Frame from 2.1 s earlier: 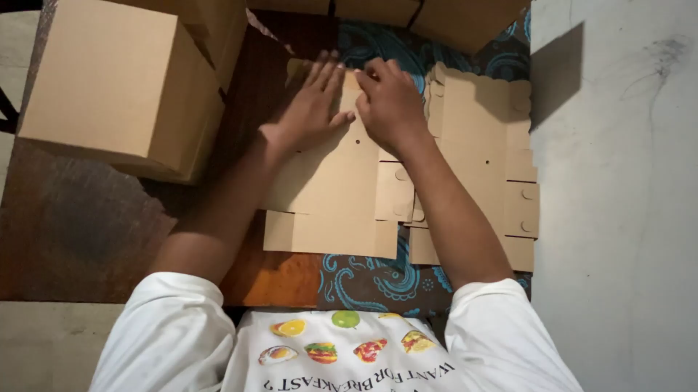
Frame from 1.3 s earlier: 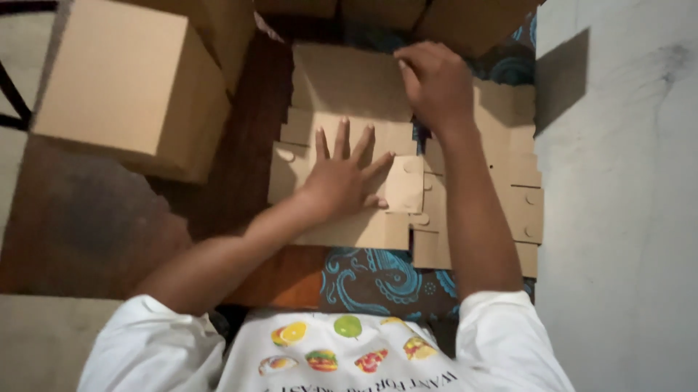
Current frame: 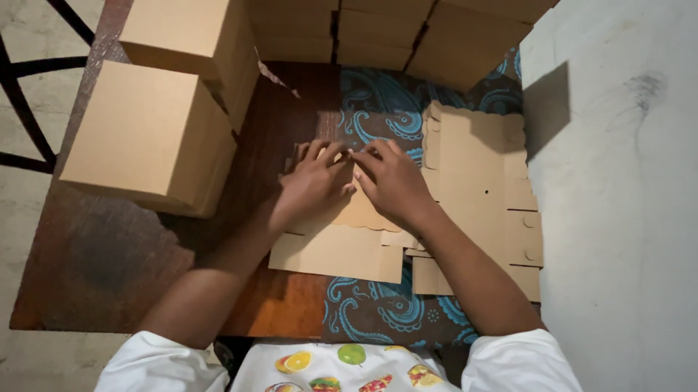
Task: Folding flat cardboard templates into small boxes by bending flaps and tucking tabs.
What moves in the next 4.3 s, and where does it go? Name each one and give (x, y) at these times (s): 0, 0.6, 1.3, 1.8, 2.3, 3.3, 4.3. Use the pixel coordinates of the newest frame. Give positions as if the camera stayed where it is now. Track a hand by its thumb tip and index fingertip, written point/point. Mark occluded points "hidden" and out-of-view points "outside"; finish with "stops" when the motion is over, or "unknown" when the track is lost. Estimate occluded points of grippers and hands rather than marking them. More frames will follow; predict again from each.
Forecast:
brown cardboard box template: (344, 212) (344, 213) (341, 210) (343, 207) (350, 181) (351, 181) (356, 136)
left hand: (354, 189)/(353, 162) (351, 184)/(340, 166) (335, 162)/(326, 151) (363, 278)/(355, 268) (342, 184)/(341, 177) (328, 149)/(334, 160) (321, 147)/(306, 129)
right hand: (357, 177)/(354, 159) (360, 172)/(362, 162) (363, 223)/(344, 157) (375, 200)/(360, 140) (360, 301)/(336, 242) (367, 282)/(356, 253) (410, 126)/(417, 117)

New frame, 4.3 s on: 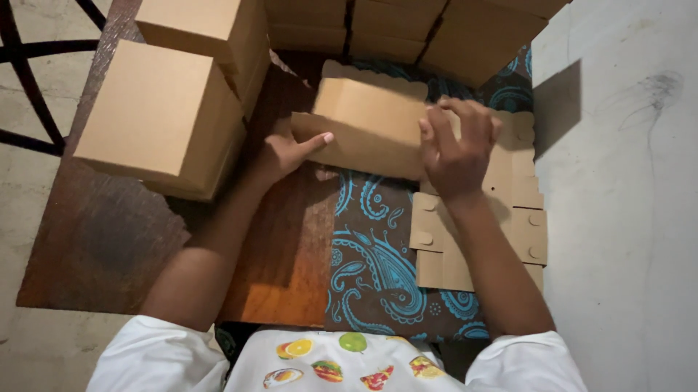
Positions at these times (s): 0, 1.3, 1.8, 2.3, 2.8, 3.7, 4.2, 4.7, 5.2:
brown cardboard box template: (365, 128) (367, 130) (365, 128) (370, 140) (378, 151) (362, 180) stops
left hand: (330, 138)/(315, 121) (340, 170)/(338, 120) (350, 137)/(343, 126) (357, 170)/(361, 168) (335, 202)/(350, 175) (379, 187)/(383, 167) (413, 166)/(412, 138) (407, 149)/(402, 125) (409, 149)/(412, 128)
right hand: (421, 119)/(428, 111) (373, 138)/(386, 78) (369, 148)/(377, 136) (378, 179)/(375, 168) (408, 213)/(397, 172) (388, 266)/(395, 250) (422, 102)/(425, 89) (414, 104)/(410, 106) (432, 108)/(428, 108)

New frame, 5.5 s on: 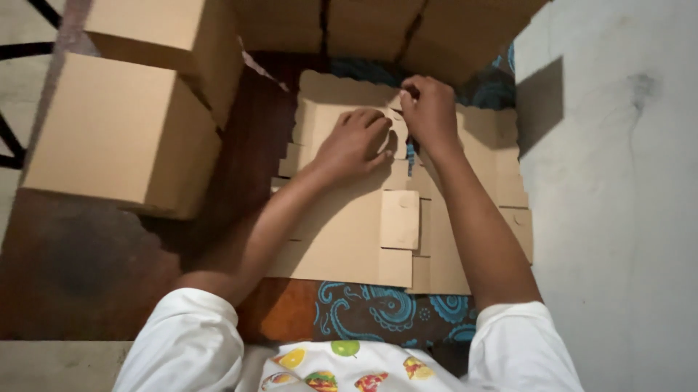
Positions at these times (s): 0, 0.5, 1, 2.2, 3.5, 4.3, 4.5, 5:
left hand: (391, 159)/(393, 129) (395, 156)/(400, 106) (391, 152)/(400, 107) (391, 155)/(401, 110) (393, 150)/(402, 119) (391, 141)/(397, 118) (391, 143)/(400, 123) (392, 145)/(404, 126)
right hand: (401, 93)/(401, 87) (402, 114)/(410, 103) (408, 121)/(406, 103) (404, 108)/(405, 95) (405, 104)/(409, 95) (407, 104)/(412, 102) (405, 104)/(410, 104) (402, 105)/(398, 103)

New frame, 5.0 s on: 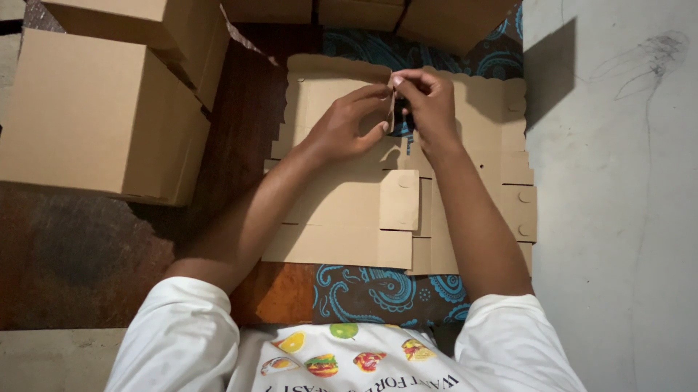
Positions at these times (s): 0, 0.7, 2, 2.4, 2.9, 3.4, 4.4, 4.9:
left hand: (385, 125)/(397, 103) (306, 84)/(302, 81) (309, 58)/(304, 50) (308, 59)/(303, 52) (314, 60)/(305, 49) (313, 57)/(306, 50) (313, 60)/(310, 54) (308, 68)/(303, 63)
right hand: (395, 80)/(391, 78) (388, 88)/(381, 69) (315, 93)/(312, 59) (317, 94)/(309, 56) (315, 94)/(312, 58) (320, 91)/(314, 60) (317, 92)/(316, 63) (315, 107)/(321, 87)

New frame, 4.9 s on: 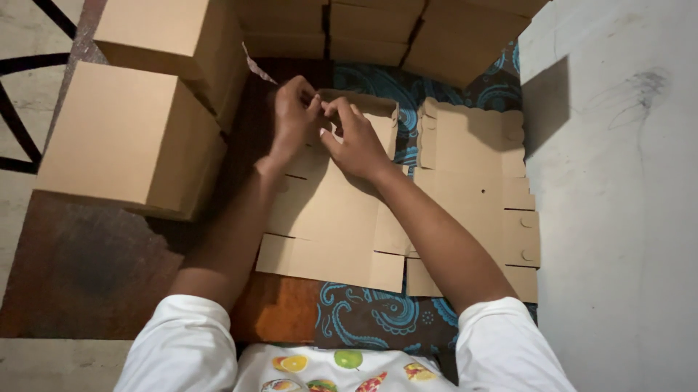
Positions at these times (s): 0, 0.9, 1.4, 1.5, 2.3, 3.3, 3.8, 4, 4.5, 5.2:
brown cardboard box template: (337, 193) (343, 181) (343, 183) (343, 183) (339, 171) (342, 172) (343, 176) stops
left hand: (319, 98)/(314, 94) (392, 248)/(394, 174) (390, 249)/(393, 176) (391, 245)/(393, 176) (392, 234)/(383, 167) (390, 229)/(383, 168) (380, 219)/(394, 169) (378, 208)/(393, 174) (387, 212)/(394, 174) (389, 216)/(394, 175)
right hand: (324, 134)/(330, 116) (402, 201)/(409, 163) (400, 185)/(396, 168) (398, 190)/(394, 175) (402, 188)/(404, 153) (389, 178)/(391, 173) (421, 176)/(423, 169) (396, 186)/(398, 162) (396, 180)/(400, 159) (389, 175)/(403, 160)

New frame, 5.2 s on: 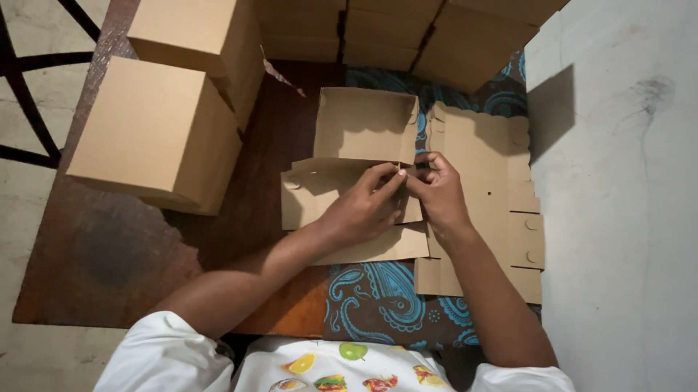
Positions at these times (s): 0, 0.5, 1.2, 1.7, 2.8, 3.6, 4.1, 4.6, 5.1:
left hand: (396, 214)/(403, 174) (396, 216)/(405, 176) (395, 207)/(402, 179) (398, 209)/(404, 182) (398, 206)/(402, 183) (406, 229)/(407, 169) (408, 221)/(423, 198) (405, 212)/(414, 194) (392, 227)/(410, 203)
right hand: (398, 174)/(412, 159) (403, 172)/(411, 161) (409, 174)/(416, 162) (411, 177)/(415, 163) (402, 179)/(407, 176) (410, 219)/(402, 204) (412, 243)/(416, 216) (393, 265)/(390, 248) (410, 229)/(410, 220)

